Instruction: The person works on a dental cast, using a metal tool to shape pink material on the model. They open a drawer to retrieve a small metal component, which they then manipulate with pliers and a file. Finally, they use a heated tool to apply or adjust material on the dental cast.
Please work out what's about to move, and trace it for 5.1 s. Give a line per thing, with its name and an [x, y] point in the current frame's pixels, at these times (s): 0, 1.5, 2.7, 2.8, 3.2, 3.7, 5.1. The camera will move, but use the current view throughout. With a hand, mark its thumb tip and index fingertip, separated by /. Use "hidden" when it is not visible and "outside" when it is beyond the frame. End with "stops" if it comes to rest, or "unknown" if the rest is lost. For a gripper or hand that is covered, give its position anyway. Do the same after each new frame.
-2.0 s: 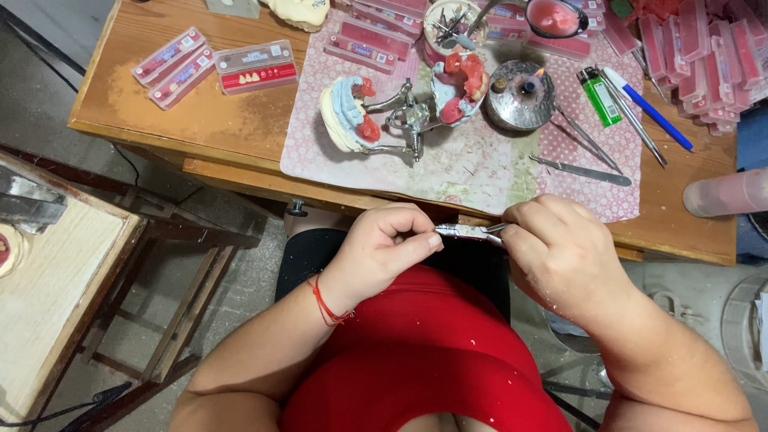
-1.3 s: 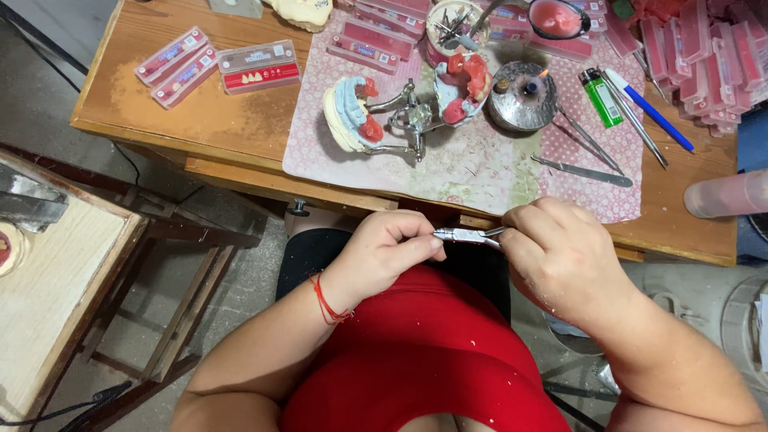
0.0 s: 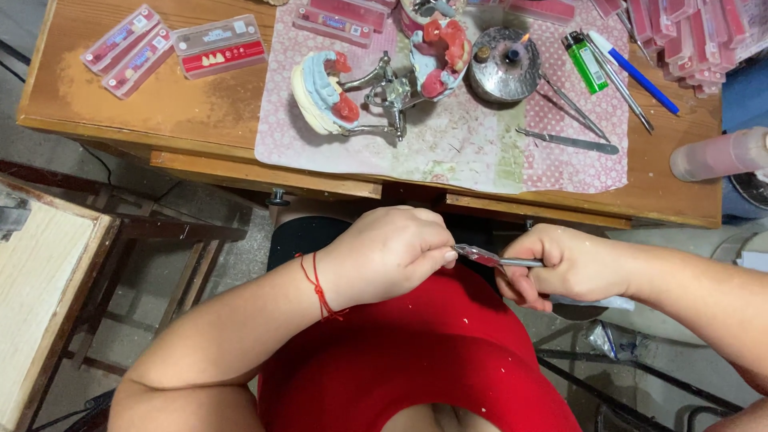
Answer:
metal pliers: [500, 259] [619, 158] [645, 73] stops
thin metal wax spatula: [574, 108] [574, 108] [605, 90] [608, 88] [609, 72] [637, 14] [602, 57]
dental casts on metal articulator: [386, 91] [386, 91] [383, 90] [384, 91] [388, 87] [411, 74] [411, 72]
small bent wire clasp: [452, 247] [475, 183] hidden hidden [294, 28] outside outside
left hand: [451, 253]/[442, 261] [473, 183]/[465, 185] [284, 36]/[284, 38] [287, 45]/[290, 45] [294, 38]/[294, 36] outside outside/[342, 2]
right hand: [527, 292]/[541, 304] [574, 204]/[555, 182] [610, 111]/[590, 101] [588, 114]/[595, 88] [597, 67]/[579, 58] [639, 12]/[622, 10] [613, 57]/[591, 55]

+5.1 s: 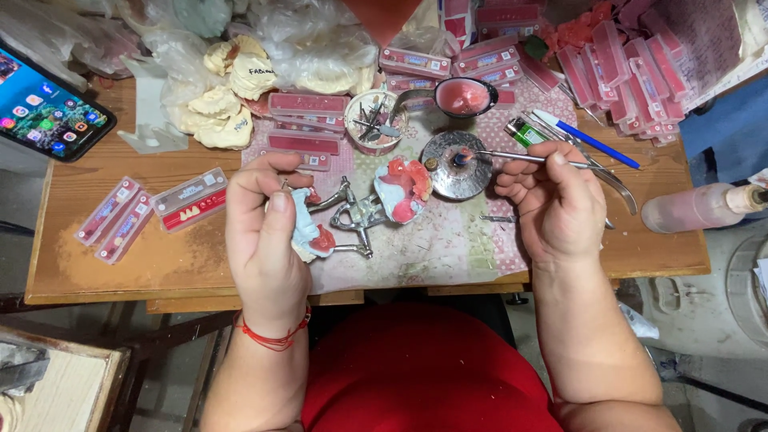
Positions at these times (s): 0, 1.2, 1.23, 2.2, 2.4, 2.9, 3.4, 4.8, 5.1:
thin metal wax spatula: [540, 160] [436, 231] [436, 231] [460, 235] [542, 186] [529, 177] [523, 174] [530, 153] [529, 154]
left hand: [281, 195]/[281, 192] [280, 186]/[279, 186] [280, 187]/[279, 187] [273, 184]/[274, 186] [274, 188]/[273, 189] [269, 205]/[272, 208] [261, 203]/[263, 203] stops
right hand: [552, 154]/[532, 151] [462, 272]/[451, 256] [462, 272]/[452, 257] [493, 263]/[478, 251] [548, 187]/[534, 178] [550, 178]/[525, 163] [548, 173]/[522, 159] [552, 147]/[532, 143] [554, 148]/[535, 143]

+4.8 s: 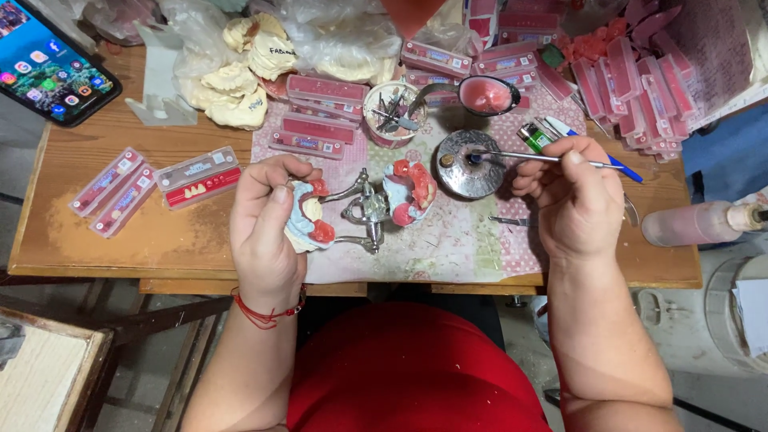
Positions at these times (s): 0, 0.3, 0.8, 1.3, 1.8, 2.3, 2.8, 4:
thin metal wax spatula: [554, 160] [554, 160] [602, 125] [594, 134] [540, 189] [526, 196] stops
dental casts on metal articulator: [367, 208] [367, 208] [369, 208] [370, 210] [371, 214] [358, 211] [358, 211] [349, 210]
small bent wire clasp: hidden hidden hidden hidden hidden hidden [434, 278] [449, 241]
left hand: [285, 189]/[285, 191] [285, 189]/[284, 190] [289, 189]/[286, 185] [289, 192]/[288, 189] [287, 194]/[286, 191] [402, 256]/[400, 258] [415, 274]/[422, 283] [398, 237]/[394, 206]
right hand: [573, 156]/[552, 151] [575, 157]/[555, 151] [619, 122]/[603, 117] [608, 136]/[594, 123] [552, 196]/[550, 188] [500, 218]/[504, 214] [443, 276]/[452, 276] [458, 242]/[464, 243]

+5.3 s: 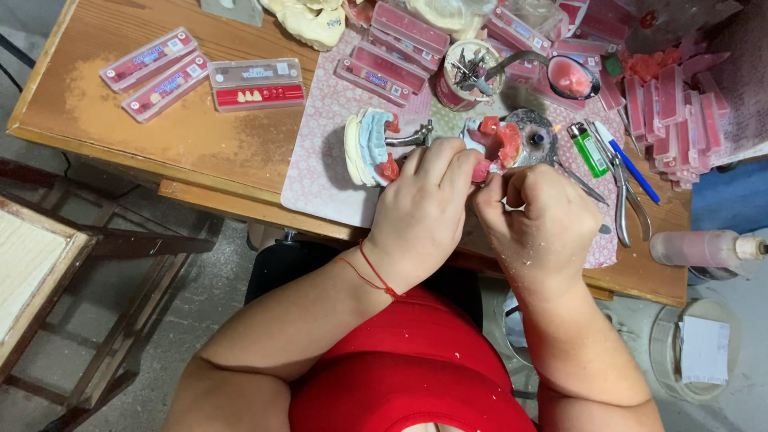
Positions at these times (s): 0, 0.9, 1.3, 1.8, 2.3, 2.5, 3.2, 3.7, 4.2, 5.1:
small bent wire clasp: [493, 172] hidden hidden hidden hidden hidden [519, 200] [522, 223] [494, 250] [488, 178]
left hand: [470, 178]/[475, 162] [475, 189]/[477, 160] [471, 188]/[477, 165] [471, 188]/[476, 163] [467, 202]/[476, 154] [472, 205]/[479, 157] [531, 223]/[538, 209] [521, 229]/[529, 228] [498, 250]/[493, 250] [481, 185]/[487, 158]
right hand: [501, 172]/[515, 196] [635, 172]/[609, 160] [625, 75]/[613, 63] [571, 168]/[576, 165] [518, 206]/[518, 201] [516, 202]/[522, 198] [513, 209]/[505, 203] [523, 222]/[505, 220] [489, 254]/[488, 245] [492, 181]/[498, 187]

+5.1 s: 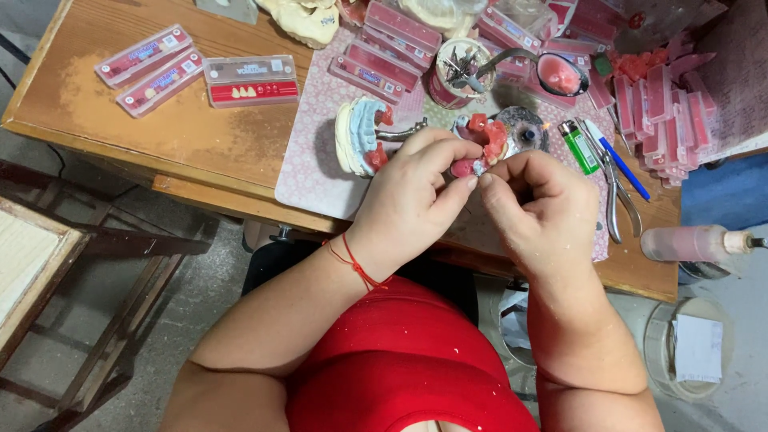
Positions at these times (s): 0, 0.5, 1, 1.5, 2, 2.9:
left hand: [473, 179]/[479, 153] [474, 172]/[476, 147] [473, 172]/[471, 152] [478, 179]/[474, 160] [473, 185]/[476, 156] [474, 183]/[474, 137]
right hand: [484, 176]/[490, 181] [489, 183]/[492, 179] [486, 202]/[486, 192] [503, 211]/[504, 203] [498, 211]/[498, 205] [575, 185]/[583, 174]

